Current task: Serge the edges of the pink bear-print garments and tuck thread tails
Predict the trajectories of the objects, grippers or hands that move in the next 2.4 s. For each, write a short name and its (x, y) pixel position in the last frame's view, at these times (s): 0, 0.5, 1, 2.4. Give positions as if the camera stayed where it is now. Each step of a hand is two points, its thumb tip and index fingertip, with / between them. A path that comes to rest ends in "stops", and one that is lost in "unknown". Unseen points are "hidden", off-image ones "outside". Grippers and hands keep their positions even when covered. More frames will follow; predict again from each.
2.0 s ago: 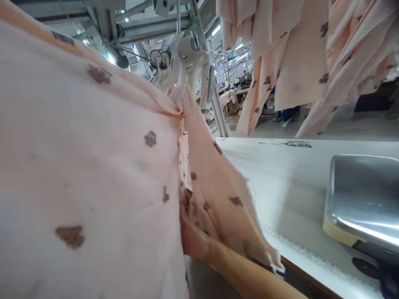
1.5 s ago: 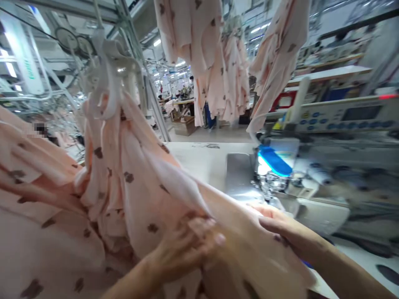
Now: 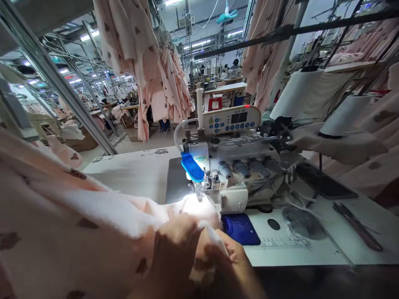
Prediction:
pink bear-print garment on clip hanger: (94, 233) (103, 231) (113, 229) (115, 235)
left hand: (198, 229)/(196, 242) (187, 199)/(182, 209) (190, 197)/(187, 206) (210, 290)/(215, 275)
right hand: (210, 237)/(206, 248) (208, 223)/(210, 219) (212, 227)/(199, 211) (226, 287)/outside

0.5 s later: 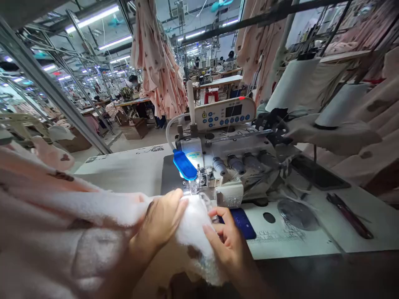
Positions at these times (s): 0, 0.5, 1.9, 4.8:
pink bear-print garment on clip hanger: (94, 237) (104, 234) (102, 239) (56, 224)
left hand: (181, 198)/(176, 209) (184, 197)/(181, 205) (204, 293)/(209, 276) outside/(31, 209)
right hand: (203, 222)/(205, 217) (207, 226)/(194, 209) (219, 290)/outside unknown

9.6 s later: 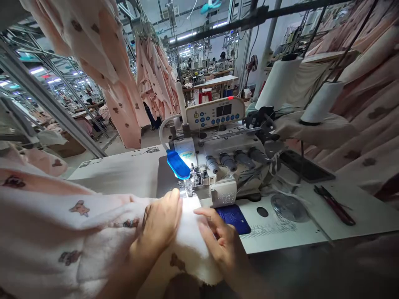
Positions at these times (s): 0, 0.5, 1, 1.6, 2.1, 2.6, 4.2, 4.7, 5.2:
pink bear-print garment on clip hanger: (87, 237) (101, 233) (98, 236) (97, 245) (94, 237) (110, 231) (33, 273) (9, 272) (9, 272)
left hand: (176, 199)/(176, 209) (196, 242)/(195, 218) (181, 243)/(188, 239) (193, 285)/(202, 275) (194, 264)/(191, 242) (172, 226)/(186, 208) (15, 245)/(14, 218) unknown
right hand: (200, 224)/(191, 215) (202, 242)/(199, 211) (194, 238)/(196, 234) (212, 284)/outside (214, 282)/(197, 268) (205, 229)/(198, 223) unknown

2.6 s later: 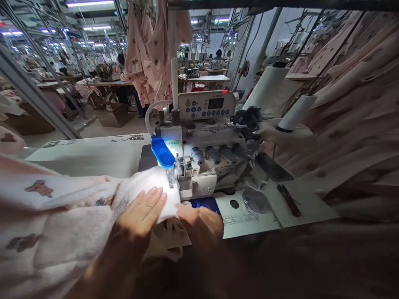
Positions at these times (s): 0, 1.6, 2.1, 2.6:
pink bear-print garment on clip hanger: (75, 220) outside outside outside
left hand: (150, 215)/(166, 197) outside unknown

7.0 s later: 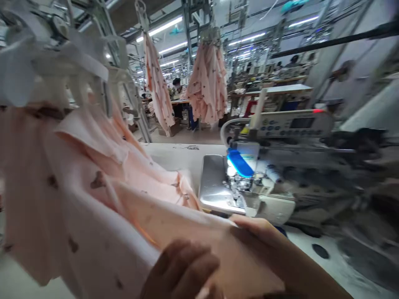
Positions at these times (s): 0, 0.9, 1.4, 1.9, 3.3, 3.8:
pink bear-print garment on clip hanger: (106, 220) (136, 203) (146, 197) (150, 195) (157, 209) (152, 210)
left hand: (211, 256)/(214, 262) (231, 238)/(232, 221) (227, 189)/(222, 197) (226, 192)/(221, 200) (236, 267)/(250, 260) (238, 249)/(244, 233)
right hand: (228, 229)/(234, 249) (244, 237)/(235, 252) (246, 208)/(247, 211) (244, 219)/(232, 209) (261, 262)/(248, 266) (270, 261)/(254, 256)

